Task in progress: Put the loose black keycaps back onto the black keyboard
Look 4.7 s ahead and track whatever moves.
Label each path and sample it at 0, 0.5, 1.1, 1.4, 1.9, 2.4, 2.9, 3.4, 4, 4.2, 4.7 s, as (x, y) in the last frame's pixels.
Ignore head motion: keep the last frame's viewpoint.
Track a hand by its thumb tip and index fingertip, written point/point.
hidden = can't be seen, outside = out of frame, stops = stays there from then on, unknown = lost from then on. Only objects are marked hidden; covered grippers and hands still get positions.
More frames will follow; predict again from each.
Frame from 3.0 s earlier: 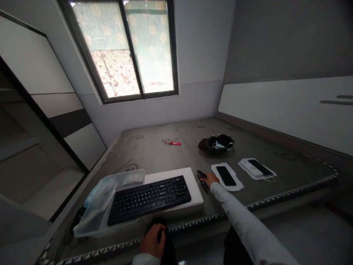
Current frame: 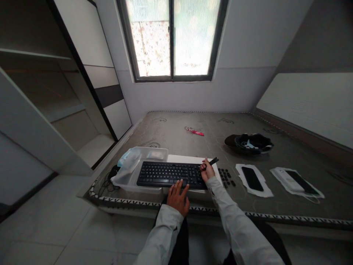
black stick-shaped keycap tool: (213, 162) (213, 162) (207, 159) (208, 158) (206, 158) (199, 159) (198, 163) (205, 162) (209, 161) (209, 160) (215, 159)
right hand: (207, 157)/(204, 163) (206, 157)/(204, 163) (200, 157)/(199, 162) (200, 156)/(200, 161) (200, 156)/(199, 161) (193, 159)/(193, 163) (193, 161)/(195, 168) (197, 160)/(199, 166) (201, 159)/(204, 166) (201, 159)/(204, 167) (207, 156)/(209, 164)

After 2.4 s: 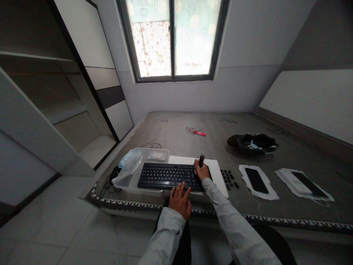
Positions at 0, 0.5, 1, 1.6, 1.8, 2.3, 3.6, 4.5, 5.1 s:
black stick-shaped keycap tool: (201, 160) (200, 164) (207, 163) (211, 162) (211, 161) (218, 160) (208, 174) (222, 168) (220, 168)
right hand: (195, 160)/(195, 164) (194, 163)/(196, 170) (199, 161)/(201, 168) (203, 160)/(206, 168) (203, 161)/(206, 169) (210, 157)/(211, 166) (204, 176)/(205, 172) (223, 175)/(224, 171) (220, 173)/(221, 171)

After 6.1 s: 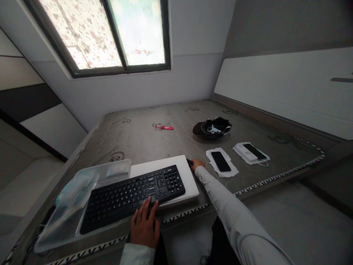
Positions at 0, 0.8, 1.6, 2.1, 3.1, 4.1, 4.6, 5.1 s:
black stick-shaped keycap tool: (190, 162) (204, 148) (178, 166) (176, 167) (178, 168) (175, 164) stops
left hand: (153, 218)/(157, 201) (153, 223)/(158, 204) (154, 227)/(157, 205) stops
right hand: (191, 168)/(191, 164) (198, 148)/(199, 154) (172, 165)/(174, 171) (170, 168)/(172, 172) (172, 168)/(172, 173) (169, 165)/(171, 169) (168, 168)/(170, 171) (169, 171)/(171, 172)

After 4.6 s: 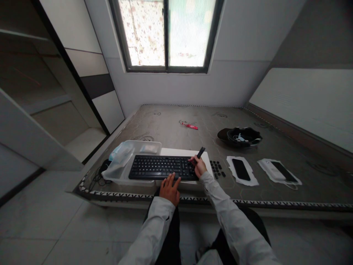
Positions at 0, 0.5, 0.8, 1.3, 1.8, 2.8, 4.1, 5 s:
black stick-shaped keycap tool: (200, 153) (202, 154) (203, 153) (201, 154) (199, 154) hidden (199, 155) (225, 160)

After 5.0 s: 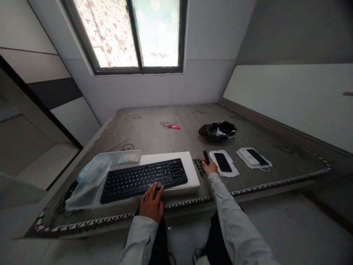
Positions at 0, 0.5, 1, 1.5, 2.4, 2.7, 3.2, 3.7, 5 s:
black stick-shaped keycap tool: (206, 158) (199, 158) (197, 159) (196, 159) (203, 159) (206, 159) (184, 162) (184, 161) (179, 165)
small black keycap: hidden hidden hidden hidden hidden (196, 167) (175, 171) (175, 171) hidden
right hand: (202, 161)/(202, 160) (197, 165)/(198, 164) stops

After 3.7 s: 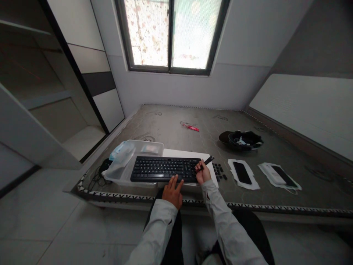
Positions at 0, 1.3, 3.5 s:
right hand: (203, 158)/(202, 166) (196, 164)/(198, 168) (199, 161)/(198, 168)

